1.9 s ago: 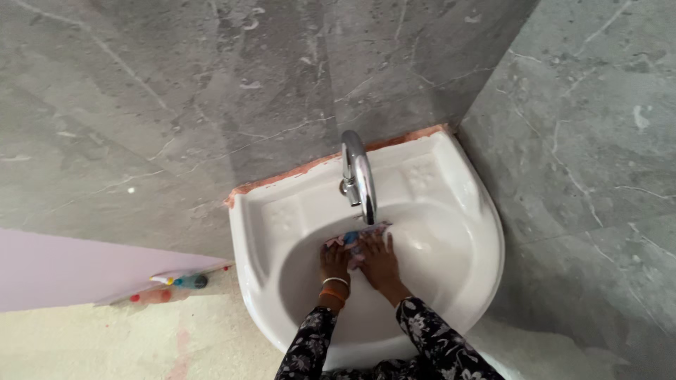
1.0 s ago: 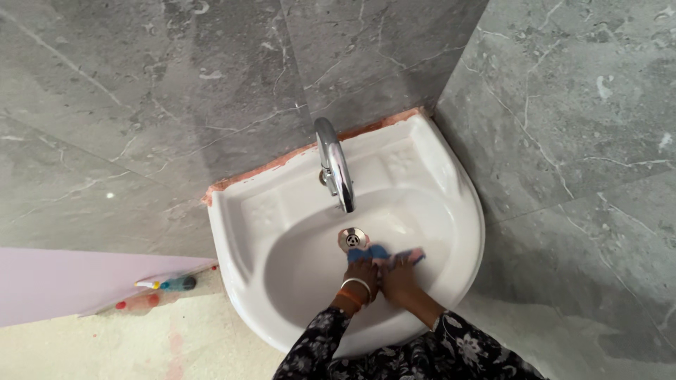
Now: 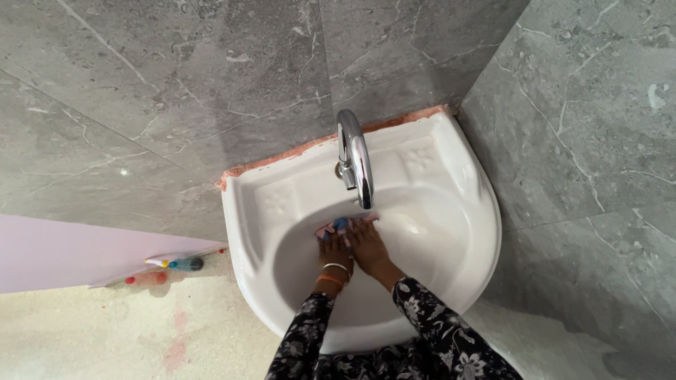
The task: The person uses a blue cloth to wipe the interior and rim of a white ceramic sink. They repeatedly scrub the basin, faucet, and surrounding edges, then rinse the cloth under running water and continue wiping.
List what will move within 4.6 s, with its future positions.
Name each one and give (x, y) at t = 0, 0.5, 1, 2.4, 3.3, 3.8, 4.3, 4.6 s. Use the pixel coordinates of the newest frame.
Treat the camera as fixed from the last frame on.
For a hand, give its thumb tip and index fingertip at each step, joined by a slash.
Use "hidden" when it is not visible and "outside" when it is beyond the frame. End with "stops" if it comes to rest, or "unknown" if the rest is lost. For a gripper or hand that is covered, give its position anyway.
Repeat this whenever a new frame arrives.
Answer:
blue and pink cloth: (344, 226) (389, 235) (334, 278) (398, 214) (376, 313) (422, 295) (463, 242) (468, 212)
left hand: (351, 258)/(341, 235) (388, 274)/(385, 249) (321, 319)/(334, 304) (393, 247)/(399, 220) (372, 308)/(360, 305) (419, 316)/(423, 283) (470, 269)/(479, 242) (470, 234)/(480, 209)
right hand: (351, 256)/(349, 226) (396, 263)/(400, 236) (344, 299)/(340, 290) (399, 245)/(404, 221) (380, 315)/(388, 308) (433, 308)/(431, 296) (475, 272)/(482, 252) (487, 237)/(488, 218)

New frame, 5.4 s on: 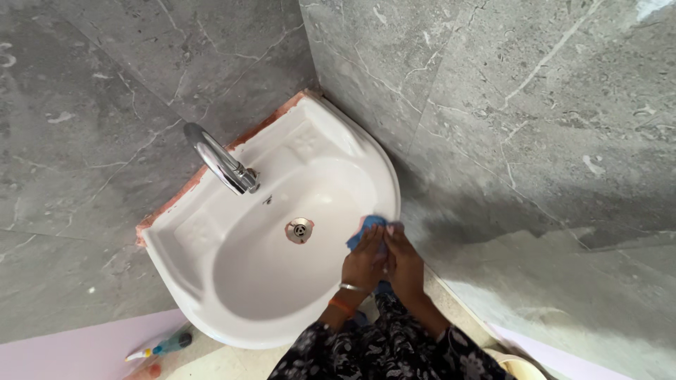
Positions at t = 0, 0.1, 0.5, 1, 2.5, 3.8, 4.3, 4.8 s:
blue and pink cloth: (374, 229) (369, 245) (378, 230) (375, 177) (329, 124) (352, 136) (336, 151) (318, 145)
left hand: (384, 260)/(382, 227) (376, 272)/(372, 238) (388, 261)/(383, 230) (390, 196)/(375, 175) (354, 130)/(317, 117) (369, 158)/(352, 139) (338, 177)/(319, 156) (320, 169)/(305, 151)
right hand: (389, 247)/(385, 230) (382, 257)/(378, 242) (396, 245)/(393, 228) (390, 189)/(390, 171) (339, 124)/(341, 128) (357, 143)/(363, 125) (334, 173)/(338, 145) (314, 163)/(318, 140)

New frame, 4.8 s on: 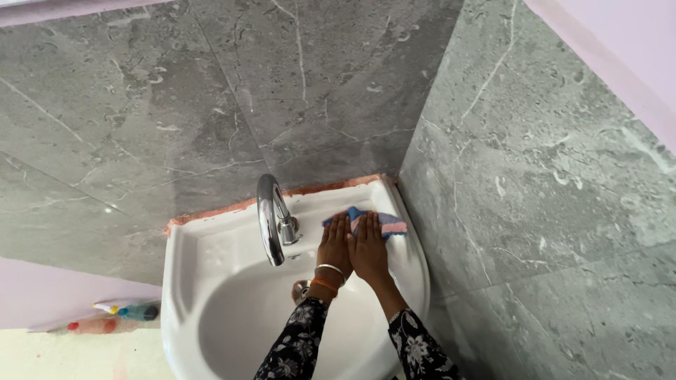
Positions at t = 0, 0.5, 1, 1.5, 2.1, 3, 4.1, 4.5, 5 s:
blue and pink cloth: (362, 221) (358, 212) (338, 214) (364, 198) (346, 211) (329, 214) (375, 226) (397, 238) (377, 200)
left hand: (352, 244)/(348, 219) (352, 236)/(345, 213) (341, 239)/(318, 218) (377, 235)/(368, 209) (350, 239)/(340, 219) (333, 240)/(324, 222) (377, 255)/(373, 233) (399, 265)/(389, 242) (378, 225)/(369, 203)
right hand: (350, 236)/(364, 217) (348, 224)/(363, 206) (335, 226)/(329, 212) (373, 202)/(373, 182) (359, 216)/(360, 204) (331, 225)/(326, 216) (385, 247)/(382, 230) (400, 261)/(414, 243) (387, 207)/(395, 190)

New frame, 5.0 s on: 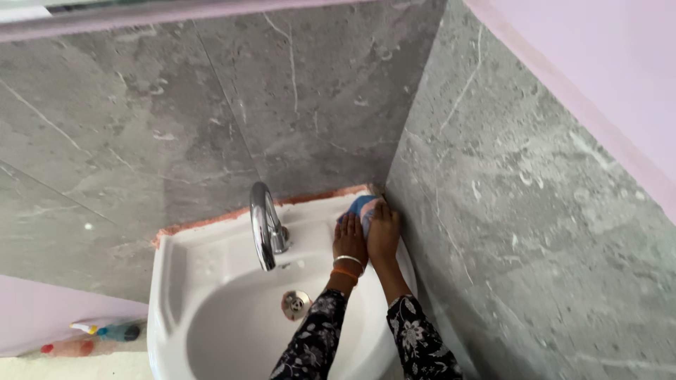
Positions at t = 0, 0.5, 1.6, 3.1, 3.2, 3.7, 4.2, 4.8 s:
blue and pink cloth: (362, 210) (349, 203) (305, 236) (281, 260) (279, 260) (252, 256) (267, 232) (219, 254)
left hand: (364, 234)/(355, 212) (343, 237)/(336, 216) (315, 267)/(305, 245) (301, 288)/(294, 263) (297, 285)/(290, 261) (262, 276)/(253, 255) (276, 266)/(266, 240) (231, 291)/(218, 269)
right hand: (372, 216)/(380, 200) (350, 203)/(351, 188) (312, 237)/(308, 231) (300, 260)/(298, 247) (297, 264)/(297, 248) (258, 268)/(256, 255) (256, 240)/(274, 226) (220, 264)/(217, 253)

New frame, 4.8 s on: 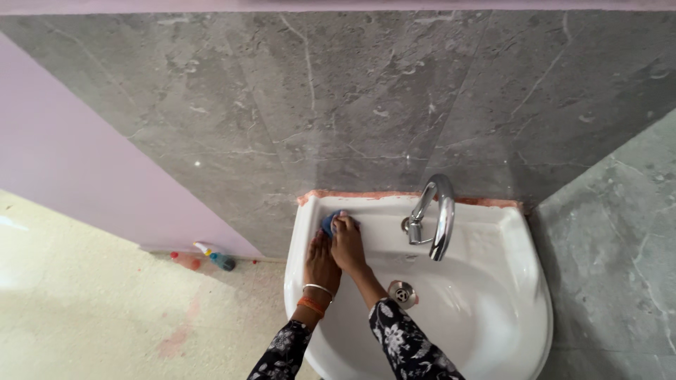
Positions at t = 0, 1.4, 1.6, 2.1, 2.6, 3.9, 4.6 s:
blue and pink cloth: (335, 223) (363, 208) (371, 213) (337, 212) (329, 228) (336, 224) (320, 206)
left hand: (337, 261)/(329, 237) (358, 236)/(347, 213) (362, 238)/(359, 215) (335, 239)/(330, 217) (336, 271)/(335, 244) (334, 245)/(332, 235) (318, 222)/(307, 202)
right hand: (335, 232)/(334, 222) (366, 229)/(377, 208) (373, 224)/(382, 211) (337, 230)/(338, 215) (335, 248)/(331, 241) (341, 241)/(330, 228) (330, 219)/(335, 203)

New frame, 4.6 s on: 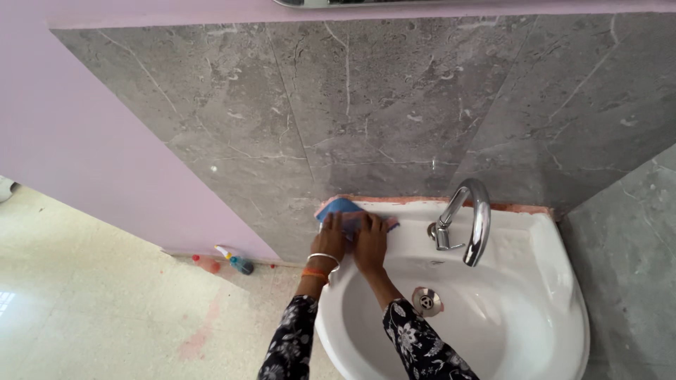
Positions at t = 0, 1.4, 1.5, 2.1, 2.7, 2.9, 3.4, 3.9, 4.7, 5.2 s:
blue and pink cloth: (345, 215) (333, 242) (336, 237) (337, 230) (334, 217) (335, 222) (331, 241) (329, 264) (337, 326) (331, 282)
left hand: (342, 232)/(333, 211) (336, 248)/(328, 243) (335, 244)/(322, 231) (340, 240)/(328, 220) (341, 223)/(328, 207) (341, 229)/(327, 213) (336, 248)/(320, 231) (330, 277)/(315, 255) (350, 346)/(331, 321) (337, 298)/(337, 278)
right hand: (356, 229)/(361, 213) (343, 246)/(348, 240) (342, 255)/(347, 241) (341, 241)/(352, 229) (345, 228)/(348, 217) (345, 234)/(348, 222) (340, 254)/(342, 240) (329, 288)/(334, 266) (351, 359)/(353, 329) (335, 313)/(340, 287)

